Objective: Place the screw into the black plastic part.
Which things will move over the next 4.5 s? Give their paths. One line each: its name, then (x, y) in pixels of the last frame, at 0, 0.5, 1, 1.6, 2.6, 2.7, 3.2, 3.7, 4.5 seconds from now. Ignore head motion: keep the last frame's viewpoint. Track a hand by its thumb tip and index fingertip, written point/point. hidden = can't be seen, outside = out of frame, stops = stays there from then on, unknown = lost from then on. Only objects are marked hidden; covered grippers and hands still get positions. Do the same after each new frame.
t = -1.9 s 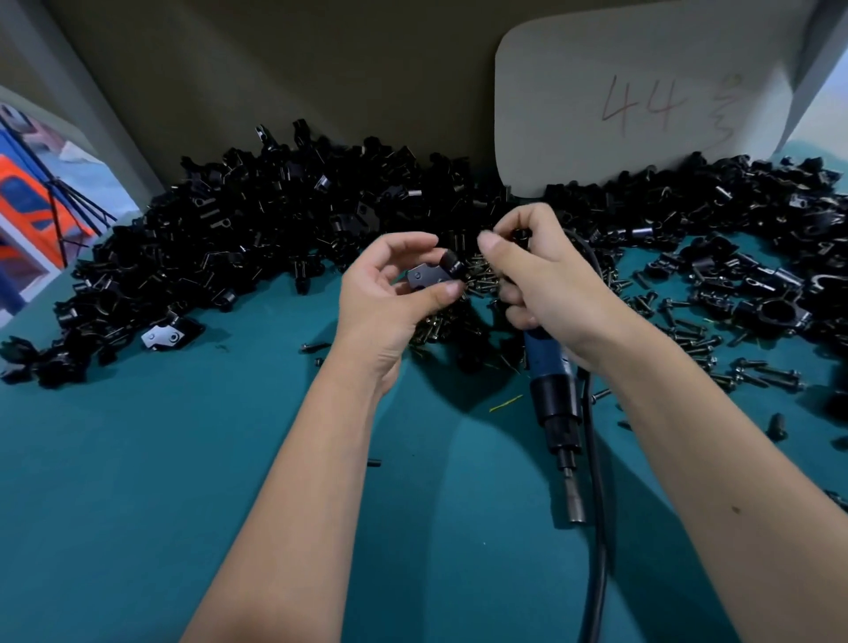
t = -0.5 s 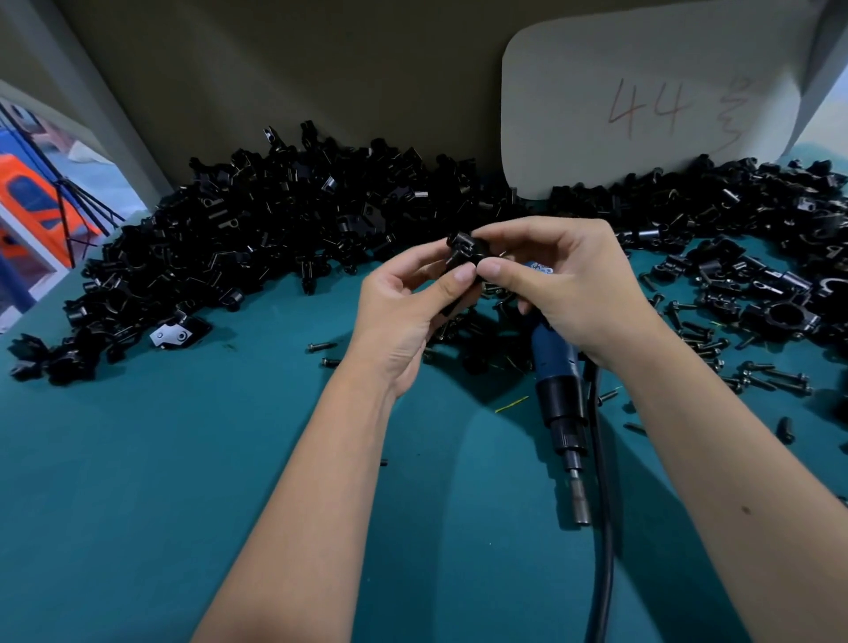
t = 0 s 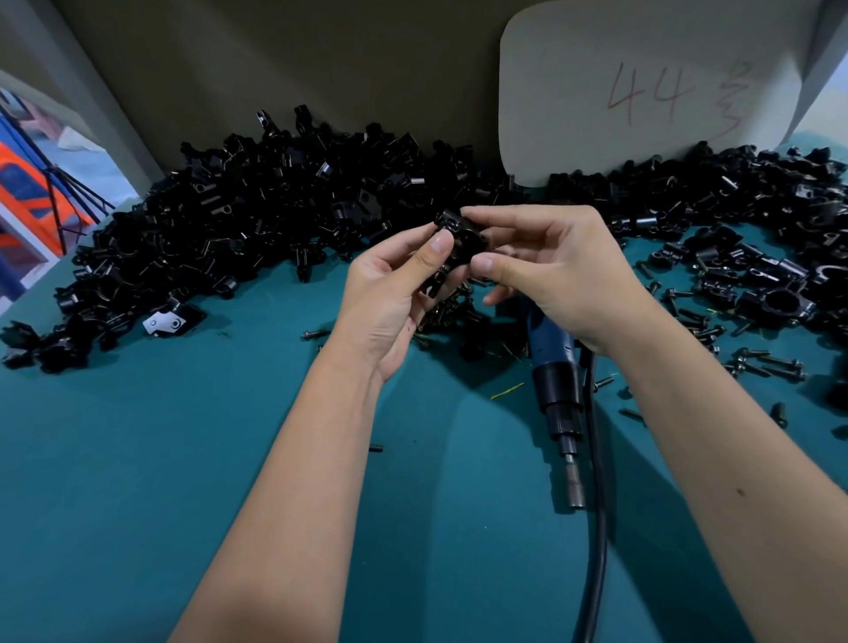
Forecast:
black plastic clamp: (456, 247) (447, 255) (444, 258) (432, 256) (460, 266) (463, 268) (468, 271) (474, 274) (460, 273)
small metal screw: hidden hidden hidden (497, 242) (480, 246) (475, 250) (481, 250) (484, 253) (473, 254)
left hand: (449, 241)/(454, 228) (446, 245)/(448, 239) (448, 250)/(450, 243) (434, 248)/(427, 247) (465, 271)/(453, 262) (469, 273)/(458, 263) (477, 274)/(467, 267) (484, 276)/(475, 267) (464, 276)/(455, 270)
right hand: (476, 262)/(468, 213) (465, 267)/(460, 219) (466, 268)/(461, 231) (479, 252)/(467, 234) (488, 233)/(490, 227) (477, 240)/(484, 237) (481, 235)/(497, 247) (482, 235)/(500, 250) (489, 243)/(475, 250)

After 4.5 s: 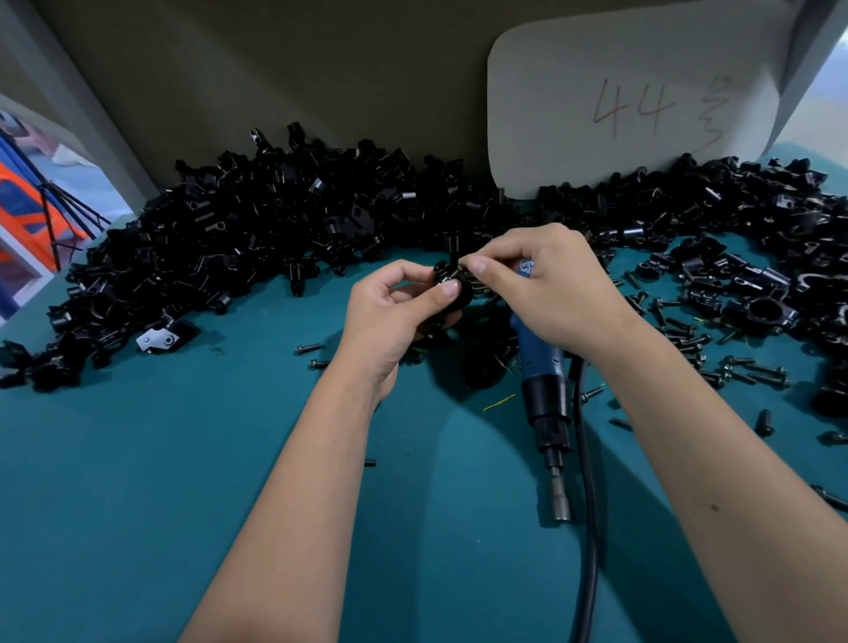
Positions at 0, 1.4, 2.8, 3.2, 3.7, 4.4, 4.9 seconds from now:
black plastic clamp: (450, 286) (443, 276) (451, 275) (448, 272) (454, 273) (461, 274) (473, 281)
left hand: (454, 289)/(445, 284) (463, 290)/(447, 278) (468, 275)/(474, 264) (463, 277)/(464, 263) (470, 282)/(459, 266) (475, 281)/(455, 282) (486, 297)/(468, 287)
right hand: (477, 257)/(464, 264) (472, 253)/(467, 259) (476, 219)/(474, 250) (473, 240)/(461, 249) (463, 242)/(491, 261) (466, 245)/(484, 266) (467, 231)/(502, 288)

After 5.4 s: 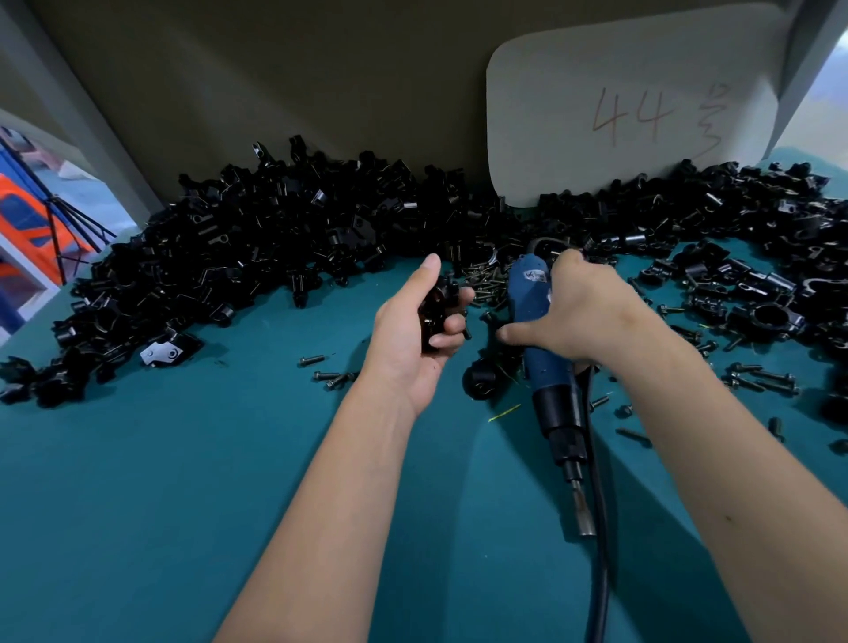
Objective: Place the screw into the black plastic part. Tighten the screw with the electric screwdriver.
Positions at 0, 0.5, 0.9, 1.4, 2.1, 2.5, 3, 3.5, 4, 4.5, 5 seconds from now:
black plastic clamp: (440, 313) (435, 322) (432, 357) (447, 368) (452, 372) (450, 368) (445, 368) (444, 370) (448, 372) (440, 371) (458, 343)
blue electric screwdriver: (550, 375) (579, 255) (621, 242) (638, 256) (635, 258) (637, 255) (633, 248) (637, 239) (644, 253) (683, 233) (666, 258)
left hand: (439, 262)/(444, 288) (445, 287)/(437, 322) (449, 337)/(432, 360) (459, 350)/(448, 358) (468, 356)/(477, 386) (467, 352)/(464, 390) (464, 352)/(442, 376) (463, 354)/(446, 374) (465, 354)/(454, 370) (470, 350)/(450, 355) (516, 360)/(462, 356)
right hand: (494, 334)/(563, 294) (601, 165)/(575, 212) (614, 163)/(623, 188) (632, 197)/(652, 211) (633, 194)/(652, 211) (630, 203)/(652, 215) (625, 195)/(647, 204) (619, 193)/(641, 197) (622, 210)/(650, 217) (718, 130)/(717, 170) (670, 188)/(681, 215)

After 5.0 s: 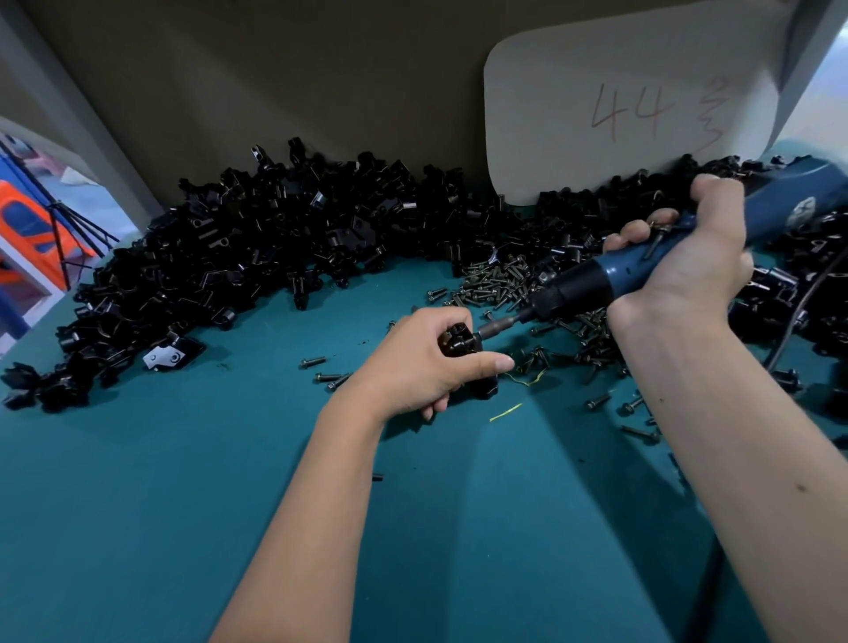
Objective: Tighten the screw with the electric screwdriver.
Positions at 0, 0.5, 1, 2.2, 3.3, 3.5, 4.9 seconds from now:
black plastic clamp: (458, 343) (457, 325) (461, 321) (467, 329) (482, 337) (481, 326) (485, 398)
blue electric screwdriver: (665, 255) (655, 258) (657, 261) (664, 259) (673, 252) (667, 266) (670, 232)
left hand: (516, 360)/(463, 356) (482, 339)/(470, 326) (479, 322)/(464, 328) (494, 331)/(474, 327) (523, 350)/(486, 335) (512, 333)/(484, 320) (524, 380)/(499, 402)
right hand: (669, 184)/(681, 211) (662, 195)/(660, 209) (664, 205)/(676, 223) (668, 206)/(684, 222) (677, 201)/(696, 218) (674, 218)/(686, 233) (689, 154)/(686, 189)

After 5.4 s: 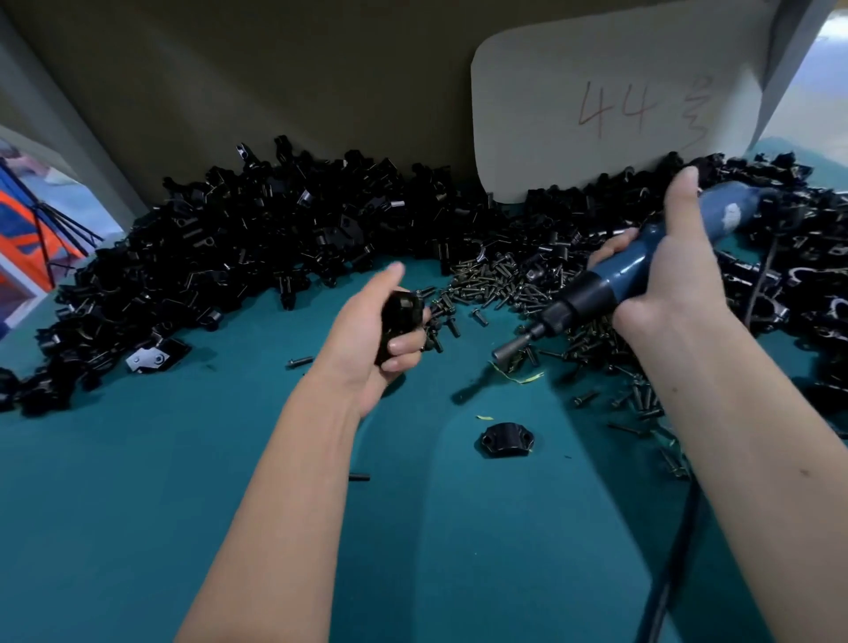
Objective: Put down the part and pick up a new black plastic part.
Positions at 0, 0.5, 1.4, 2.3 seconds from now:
black plastic clamp: (400, 320) (429, 312) (452, 285) (688, 252)
blue electric screwdriver: (636, 265) (504, 299) (487, 347) (487, 347)
left hand: (405, 275)/(410, 306) (422, 279)/(434, 296) (437, 267)/(452, 259) (673, 256)/(675, 247)
right hand: (661, 169)/(638, 217) (490, 263)/(541, 265) (451, 282)/(478, 292) (703, 231)/(691, 252)

